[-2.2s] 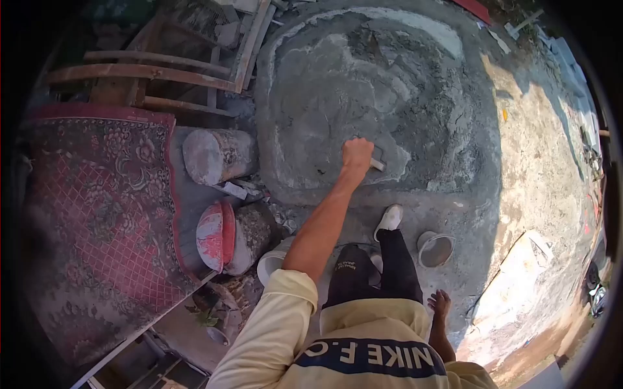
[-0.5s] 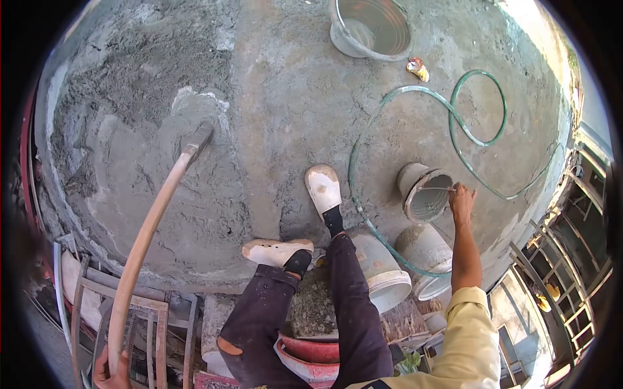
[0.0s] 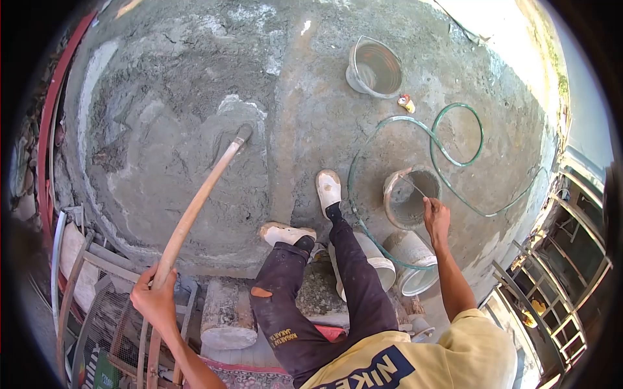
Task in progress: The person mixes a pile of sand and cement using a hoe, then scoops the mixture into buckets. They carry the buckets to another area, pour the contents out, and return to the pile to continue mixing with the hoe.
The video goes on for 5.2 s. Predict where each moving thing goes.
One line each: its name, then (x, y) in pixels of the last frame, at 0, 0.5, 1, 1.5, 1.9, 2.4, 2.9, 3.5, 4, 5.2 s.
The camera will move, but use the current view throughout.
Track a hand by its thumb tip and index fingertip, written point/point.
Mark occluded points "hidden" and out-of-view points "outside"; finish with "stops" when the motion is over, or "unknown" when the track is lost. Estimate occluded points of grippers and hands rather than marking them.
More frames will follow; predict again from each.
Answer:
wooden-handled hoe: (202, 194) (175, 231) (182, 260) (238, 260) (143, 253) (121, 259) (186, 295) (193, 349) (339, 360) (342, 274)
grey bucket with wire handle: (412, 196) (353, 137) (352, 143) stops
left hand: (169, 272)/(154, 266) (178, 276)/(166, 266) (203, 288)/(193, 284) (277, 321)/(276, 321) (217, 302)/(221, 296) (162, 280)/(167, 277) (219, 325)/(225, 324) outside outside (294, 332)/(296, 322)
right hand: (426, 199)/(428, 204) (352, 162)/(357, 157) (253, 215)/(262, 214) (250, 255)/(252, 255) (167, 270)/(168, 266) (131, 262)/(132, 256) (202, 293)/(204, 289) (189, 296)/(193, 297) (358, 272)/(361, 277) (325, 269)/(328, 268)

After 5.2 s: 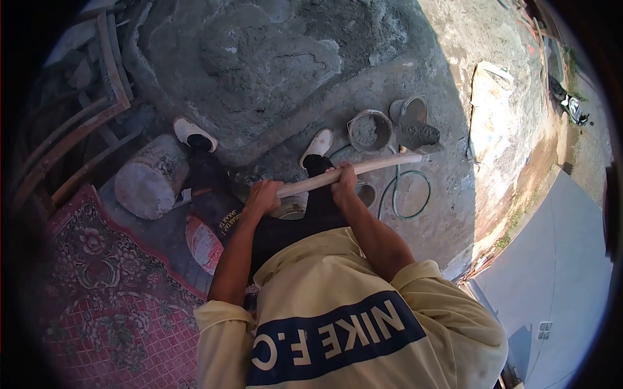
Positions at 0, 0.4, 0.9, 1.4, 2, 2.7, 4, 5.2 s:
wooden-handled hoe: (360, 168) (348, 122) (240, 105) (236, 108) (369, 134) (387, 177) (288, 90) (240, 88)
left hand: (274, 195)/(281, 189) (289, 200)/(288, 189) (253, 174)/(252, 168) (243, 147)/(233, 140) (432, 221)/(410, 200) (347, 237)/(352, 217) (281, 185)/(274, 155) (253, 103)/(252, 108)
right hand: (341, 163)/(342, 165) (332, 129)/(332, 130) (245, 117)/(248, 119) (244, 104)/(249, 105) (380, 121)/(375, 126) (383, 169)/(385, 170) (290, 101)/(290, 103) (252, 82)/(256, 83)

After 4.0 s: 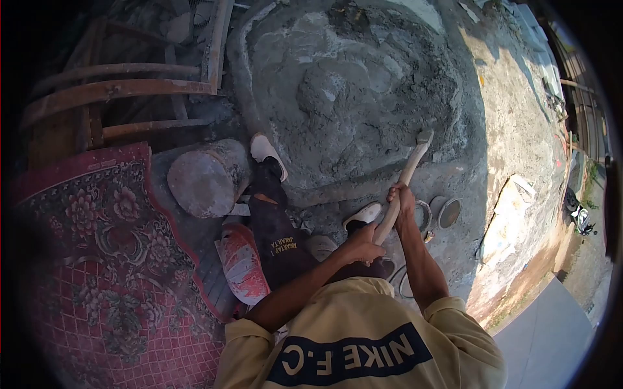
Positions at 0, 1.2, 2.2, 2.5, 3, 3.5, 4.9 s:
wooden-handled hoe: (404, 180) (376, 158) (484, 261) (470, 251) (467, 259) (446, 193) (476, 248)
left hand: (382, 252)/(376, 225) (404, 191)/(400, 194) (484, 310)/(481, 306) (449, 290)/(449, 282) (427, 286)/(432, 275) (414, 261)/(416, 245) (507, 313)/(502, 312)
right hand: (396, 185)/(395, 187) (369, 152)/(371, 154) (482, 258)/(482, 260) (466, 251)/(466, 253) (461, 260)/(460, 260) (438, 199)/(436, 200) (478, 246)/(472, 247)

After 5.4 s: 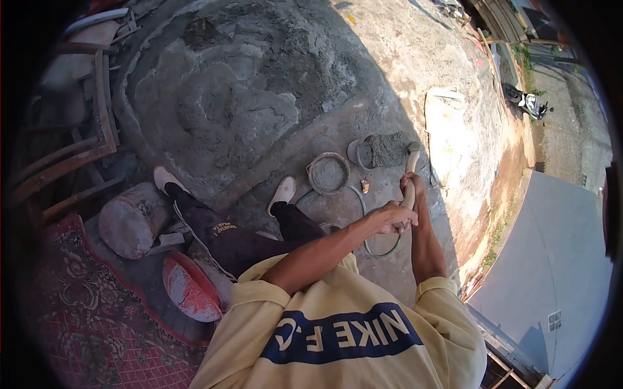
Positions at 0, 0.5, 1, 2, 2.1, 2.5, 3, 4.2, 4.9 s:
wooden-handled hoe: (410, 175) (403, 181) (360, 181) (231, 119) (231, 117) (251, 122) (276, 129) hidden hidden
grey bucket with wire handle: (328, 173) (328, 173) (328, 173) (328, 173) (328, 173) (328, 173) (311, 172) (415, 280) (396, 326)
grey bucket with wire handle: (363, 153) (363, 153) (363, 153) (363, 153) (363, 153) (363, 153) (364, 150) hidden (435, 263)
left hand: (416, 223)/(412, 216) (370, 225)/(373, 216) (308, 232)/(318, 220) (225, 120)/(216, 123) (218, 122)/(206, 119) (342, 105)/(338, 94) (373, 139)/(369, 127) (433, 173)/(427, 169) (433, 258)/(431, 257)
right hand: (404, 173)/(405, 174) (396, 178)/(395, 179) (349, 179)/(347, 180) (376, 269)/(371, 269) (372, 259)/(367, 258) (342, 214)/(336, 213) (295, 174)/(290, 171) (427, 292)/(423, 291) (393, 333)/(392, 332)

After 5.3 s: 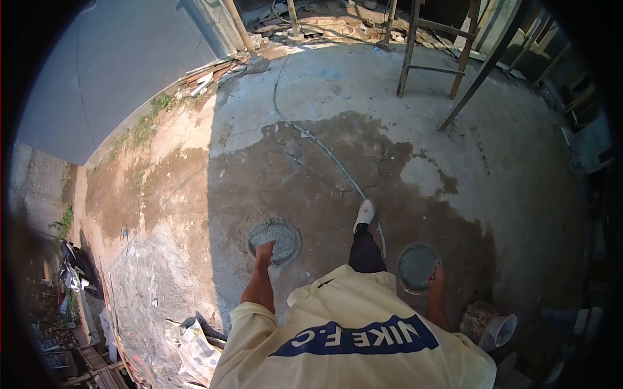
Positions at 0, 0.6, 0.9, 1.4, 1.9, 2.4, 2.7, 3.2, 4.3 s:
grey bucket with wire handle: (419, 267) (419, 140) (392, 69) (367, 20) (364, 10) (377, 11) (381, 5) (389, 4) (399, 9)
grey bucket with wire handle: (274, 243) (309, 122) (305, 79) (300, 46) (309, 25) (320, 6) outside outside (380, 3)
left hand: (274, 241)/(273, 251) (292, 120)/(294, 130) (293, 83)/(298, 93) (285, 45)/(290, 53) (300, 25)/(304, 30) (315, 4)/(316, 8) outside outside/(356, 1) (375, 3)/outside
right hand: (437, 260)/(434, 266) (430, 137)/(429, 143) (403, 65)/(403, 69) (371, 15)/(372, 18) (370, 7)/(372, 9) (385, 10)/(384, 12) (387, 5)/(385, 5) (396, 5)/(394, 6) (399, 6)/(401, 10)

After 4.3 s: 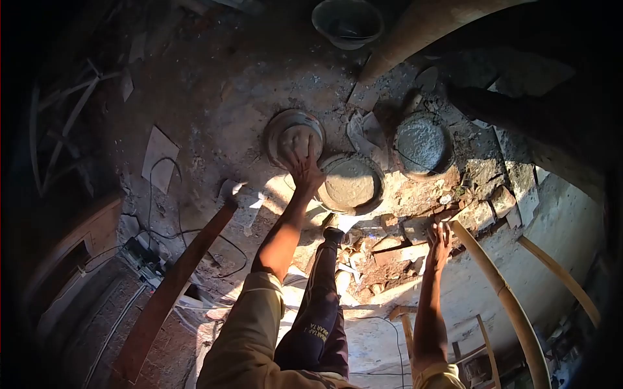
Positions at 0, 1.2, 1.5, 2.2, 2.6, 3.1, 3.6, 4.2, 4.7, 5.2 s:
pale cement-stained bucket: (295, 139) outside outside outside outside outside outside outside outside outside
left hand: (324, 171)/(310, 135) outside outside outside outside (420, 386)/(421, 384) outside outside outside outside
right hand: (441, 227)/(444, 222) outside outside outside outside outside outside outside outside outside

